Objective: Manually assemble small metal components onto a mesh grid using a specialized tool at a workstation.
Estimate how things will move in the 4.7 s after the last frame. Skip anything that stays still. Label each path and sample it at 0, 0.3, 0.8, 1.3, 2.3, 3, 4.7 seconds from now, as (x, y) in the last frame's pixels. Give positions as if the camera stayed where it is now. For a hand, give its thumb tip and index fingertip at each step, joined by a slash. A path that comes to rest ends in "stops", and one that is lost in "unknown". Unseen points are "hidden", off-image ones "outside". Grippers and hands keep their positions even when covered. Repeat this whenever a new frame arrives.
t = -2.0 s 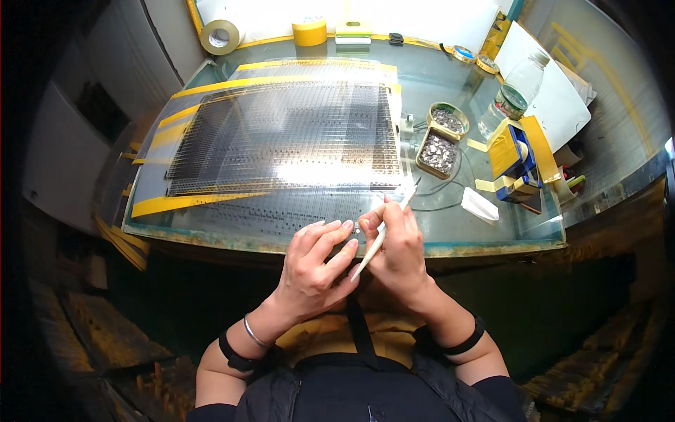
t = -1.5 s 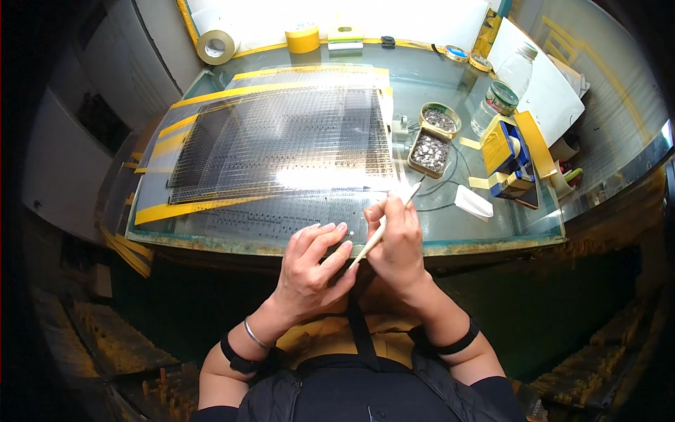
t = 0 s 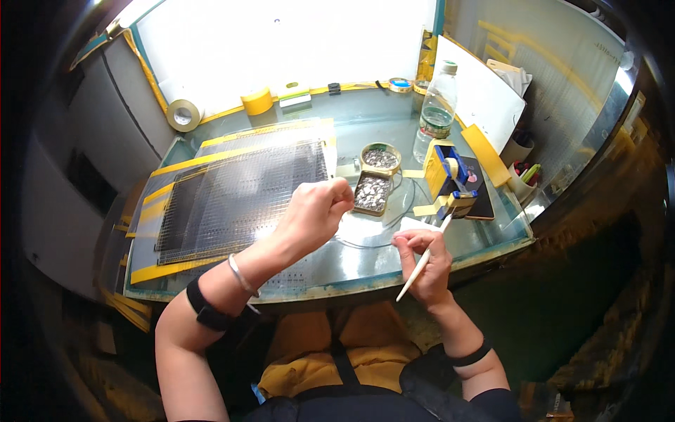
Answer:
white craft knife: (425, 257) (422, 252) (429, 260) (528, 284) (487, 291) (402, 263) (401, 260)
clear film sheet with black dots: (251, 269) (251, 269) (251, 269) (252, 251) (233, 268) (238, 242) (265, 270)
left hand: (349, 204)/(346, 199) (369, 186)/(368, 181) (330, 238)/(333, 223) (237, 302)/(224, 277) (236, 294)/(261, 305) (161, 319)/(163, 312) (154, 287)/(145, 269)
right hand: (397, 242)/(411, 240) (394, 238)/(405, 237) (400, 241)/(413, 241) (523, 259)/(529, 266) (467, 264)/(474, 273) (369, 250)/(375, 244) (363, 254)/(380, 253)

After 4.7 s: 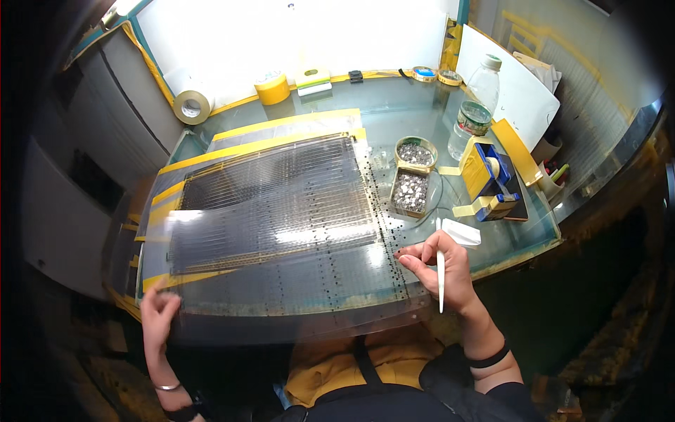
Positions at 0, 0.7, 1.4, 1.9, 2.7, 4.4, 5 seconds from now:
white craft knife: (441, 266) (436, 281) (439, 266) (441, 266) (438, 273) hidden (444, 268)
clear film sheet with black dots: (295, 276) (313, 242) (241, 152) (296, 139) stops
dark striped mesh sheet: (272, 200) (272, 200) (272, 200) (272, 200) (272, 200) (260, 191) (250, 186)
taped pair of tins with metal bits: (412, 174) (412, 174) (412, 174) (412, 174) (422, 177) (425, 192) (425, 192)
left hand: (171, 295)/(161, 276) (257, 253)/(259, 245) (187, 171)/(192, 167) (310, 171)/(306, 173) (401, 188)/(415, 157) (287, 244)/(291, 210) (242, 219)/(243, 216)
right hand: (402, 259)/(419, 259) (402, 267)/(424, 274) (410, 251)/(428, 254) (412, 249)/(428, 253) (408, 260)/(427, 264) unknown

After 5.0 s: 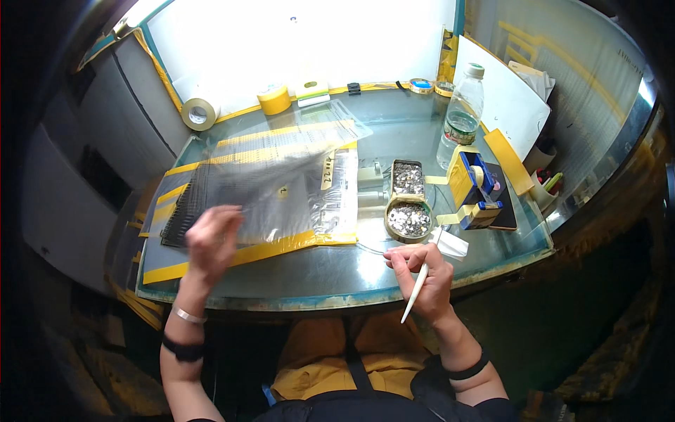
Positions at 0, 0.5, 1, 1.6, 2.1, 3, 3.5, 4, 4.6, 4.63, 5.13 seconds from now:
white craft knife: (423, 273) (418, 278) (419, 275) (415, 270) (395, 310) (400, 312) (398, 312) (393, 316) (379, 294) stops
dark striped mesh sheet: (243, 190) (94, 252) (222, 222) (257, 232) (251, 231) (253, 233) (254, 232) (255, 232) (258, 233) (258, 233) (263, 228)
right hand: (395, 255)/(407, 261) (387, 259)/(397, 259) (390, 257)/(402, 259) (426, 265)/(396, 238) (373, 302)/(368, 294) (374, 310)/(369, 304) (374, 310)/(368, 304) (369, 309)/(365, 305) (352, 281)/(352, 274) (352, 282)/(352, 275) (352, 287)/(355, 279)

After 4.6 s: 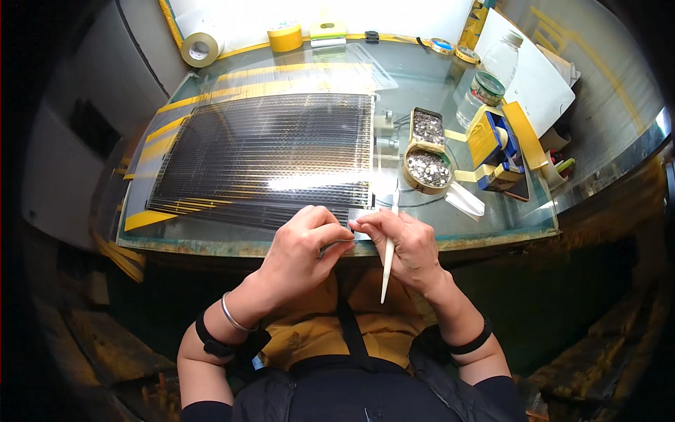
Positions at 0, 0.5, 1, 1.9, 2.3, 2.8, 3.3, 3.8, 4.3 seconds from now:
white craft knife: (390, 246) (389, 248) (392, 248) (385, 242) (379, 244) (391, 236) (386, 236) (384, 234) (483, 238)
left hand: (347, 244)/(345, 238) (348, 237)/(346, 231) (333, 236)/(335, 221) (345, 257)/(345, 237) (345, 255)/(342, 238) (342, 241)/(342, 234) (347, 236)/(347, 231) (346, 240)/(342, 234) (393, 171)/(392, 166)
right hand: (363, 229)/(364, 221) (362, 235)/(366, 226) (360, 237)/(364, 226) (368, 237)/(364, 232) (359, 227)/(365, 230) (368, 219)/(378, 223) (371, 227)/(373, 219) (370, 226)/(372, 218) (458, 207)/(471, 214)

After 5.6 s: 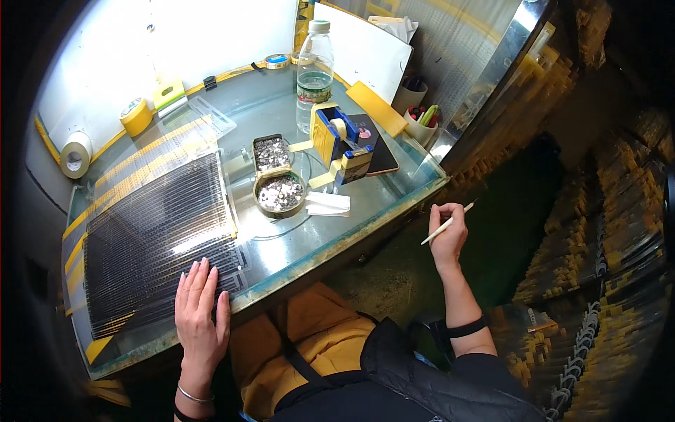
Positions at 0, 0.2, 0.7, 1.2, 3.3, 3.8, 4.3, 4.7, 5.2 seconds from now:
white craft knife: (444, 226) (431, 224) (347, 271) (310, 287) (311, 289) (311, 288) (311, 289) (305, 298) (316, 273)
dark striped mesh sheet: (158, 243) (150, 245) (143, 255) (145, 251) (145, 252) (144, 251) (144, 251) (144, 251) (143, 259)
left hand: (219, 295)/(211, 270) (217, 298)/(209, 272) (245, 300)/(238, 279) (251, 299)/(245, 277) (250, 293)/(248, 278) (250, 293)/(247, 280) (251, 294)/(248, 279) (252, 294)/(248, 279) (248, 287)/(246, 278)
right hand: (434, 205)/(441, 209) (421, 206)/(428, 208) (341, 275)/(322, 243) (285, 286)/(276, 279) (282, 285)/(279, 281) (283, 284)/(278, 280) (283, 285)/(280, 282) (281, 288)/(277, 288) (273, 268)/(279, 267)

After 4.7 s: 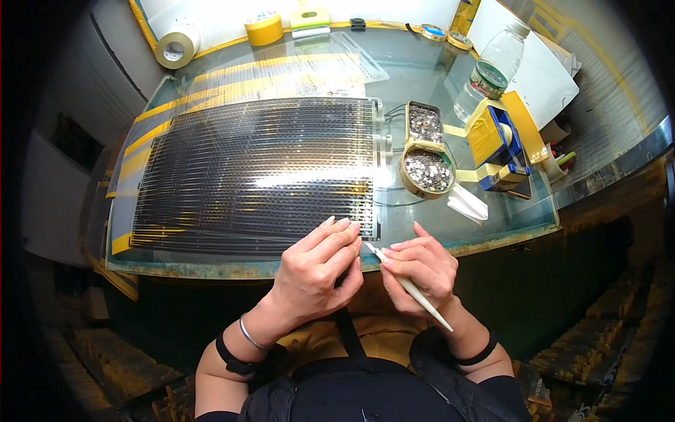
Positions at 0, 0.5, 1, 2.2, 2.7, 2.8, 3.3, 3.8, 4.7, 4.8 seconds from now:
white craft knife: (408, 286) (431, 266) (406, 253) (402, 251) (411, 251) (422, 247) (408, 243) stops
left hand: (355, 258)/(359, 243) (354, 250)/(357, 241) (359, 239)/(358, 233) (360, 260)/(360, 243) (361, 257)/(362, 246) (361, 257)/(362, 247) (370, 252)/(371, 236) (366, 250)/(369, 234) (373, 247)/(365, 244) (373, 245)/(365, 241)
right hand: (385, 265)/(386, 265) (390, 243)/(397, 244) (383, 227)/(384, 220) (373, 237)/(379, 231) (382, 235)/(396, 236) (388, 230)/(402, 232) (384, 226)/(400, 226) (383, 225)/(400, 227) (383, 227)/(396, 220) (383, 228)/(396, 216)

